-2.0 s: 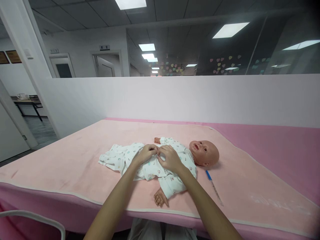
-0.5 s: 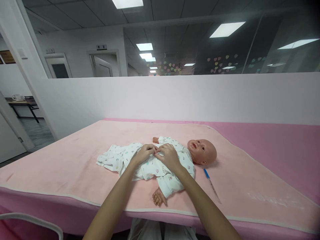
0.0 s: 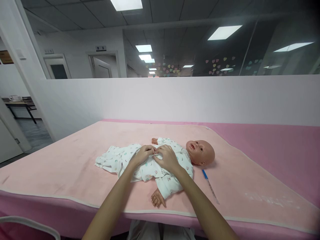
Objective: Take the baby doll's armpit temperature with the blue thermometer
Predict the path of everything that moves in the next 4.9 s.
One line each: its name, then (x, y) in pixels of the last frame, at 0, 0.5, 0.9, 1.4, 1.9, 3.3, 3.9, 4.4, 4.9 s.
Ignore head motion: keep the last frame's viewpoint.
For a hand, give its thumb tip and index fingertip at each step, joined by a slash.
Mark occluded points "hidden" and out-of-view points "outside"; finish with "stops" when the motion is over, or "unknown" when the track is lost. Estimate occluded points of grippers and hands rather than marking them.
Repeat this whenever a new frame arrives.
blue-tipped thermometer: (210, 185) (210, 185) (210, 185) (210, 185) (210, 185) (210, 185) (226, 180) (169, 143) hidden
doll's white patterned onesie: (150, 164) (150, 164) (150, 164) (150, 164) (151, 164) (158, 164) (155, 164) (152, 163) (153, 163)
left hand: (153, 153)/(155, 156) (153, 153)/(154, 156) (153, 152)/(155, 155) (153, 152)/(155, 155) (154, 152)/(155, 155) (172, 147)/(174, 147) (170, 140)/(171, 144) (168, 139)/(168, 143) (164, 142)/(167, 137)
right hand: (155, 156)/(155, 155) (157, 157)/(154, 156) (156, 156)/(154, 155) (155, 155)/(154, 156) (156, 154)/(155, 156) (214, 187)/(217, 186) (229, 184)/(225, 190) (174, 145)/(172, 147) (173, 146)/(172, 147)

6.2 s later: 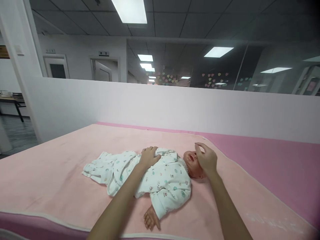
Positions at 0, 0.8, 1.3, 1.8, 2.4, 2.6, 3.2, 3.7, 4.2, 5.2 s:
right hand: (196, 147)/(193, 145) (205, 156)/(201, 155) (203, 154)/(195, 155) (204, 154)/(199, 152) (204, 153)/(201, 151) (204, 154)/(199, 153) stops

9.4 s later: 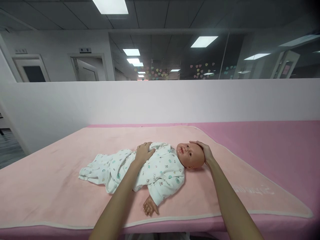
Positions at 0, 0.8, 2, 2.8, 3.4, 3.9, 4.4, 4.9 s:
blue-tipped thermometer: hidden hidden hidden (171, 142) (162, 146) (157, 148) (157, 147) (177, 147)
left hand: (154, 149)/(153, 144) (159, 153)/(159, 154) (158, 151)/(159, 152) (158, 152)/(160, 147) (147, 144)/(153, 147) (143, 142)/(149, 148) (142, 142)/(149, 147) (152, 144)/(157, 147)
right hand: (196, 142)/(191, 142) (196, 143)/(193, 143) (171, 151)/(164, 151) (184, 143)/(183, 141) (174, 147)/(173, 146) (170, 150)/(169, 148) (168, 150)/(166, 147) (192, 156)/(193, 152)

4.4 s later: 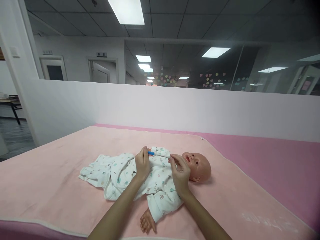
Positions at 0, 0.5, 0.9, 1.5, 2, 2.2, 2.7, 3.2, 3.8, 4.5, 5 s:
blue-tipped thermometer: (160, 156) (182, 159) (219, 220) (214, 209) stops
left hand: (146, 148)/(152, 154) (156, 152)/(161, 155) (170, 166)/(171, 164) (168, 159)/(165, 165) (173, 163)/(175, 163) (173, 164)/(176, 163) (172, 162)/(175, 160) (173, 163)/(176, 161) (172, 163)/(173, 165) (172, 163)/(174, 166) (165, 157)/(167, 155)
right hand: (172, 160)/(170, 156) (198, 171)/(199, 167) outside/(231, 238) (176, 167)/(173, 167) (178, 166)/(172, 165) (178, 167)/(172, 165) (176, 166)/(171, 165) (176, 165)/(172, 161) (177, 165)/(172, 163) (178, 166)/(174, 165) (178, 167)/(174, 166)

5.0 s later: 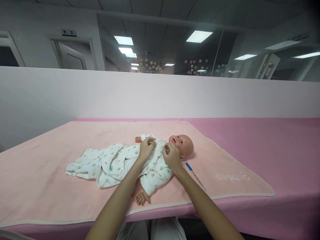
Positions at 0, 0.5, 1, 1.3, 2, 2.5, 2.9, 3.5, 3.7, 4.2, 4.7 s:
left hand: (155, 142)/(156, 140) (154, 146)/(156, 146) (152, 151)/(152, 149) (152, 152)/(152, 151) (151, 150)/(153, 150) (151, 149)/(153, 147) (152, 152)/(155, 149) (140, 161)/(145, 152) (140, 160)/(145, 152) (142, 156)/(142, 150) (140, 156)/(143, 151)
right hand: (166, 149)/(164, 148) (157, 150)/(154, 147) (153, 147)/(154, 147) (154, 148)/(154, 146) (156, 148)/(154, 148) (156, 147)/(154, 148) (156, 147)/(155, 149) (151, 148)/(149, 147) (143, 154)/(143, 152) (145, 151)/(146, 153) (146, 151)/(146, 153)

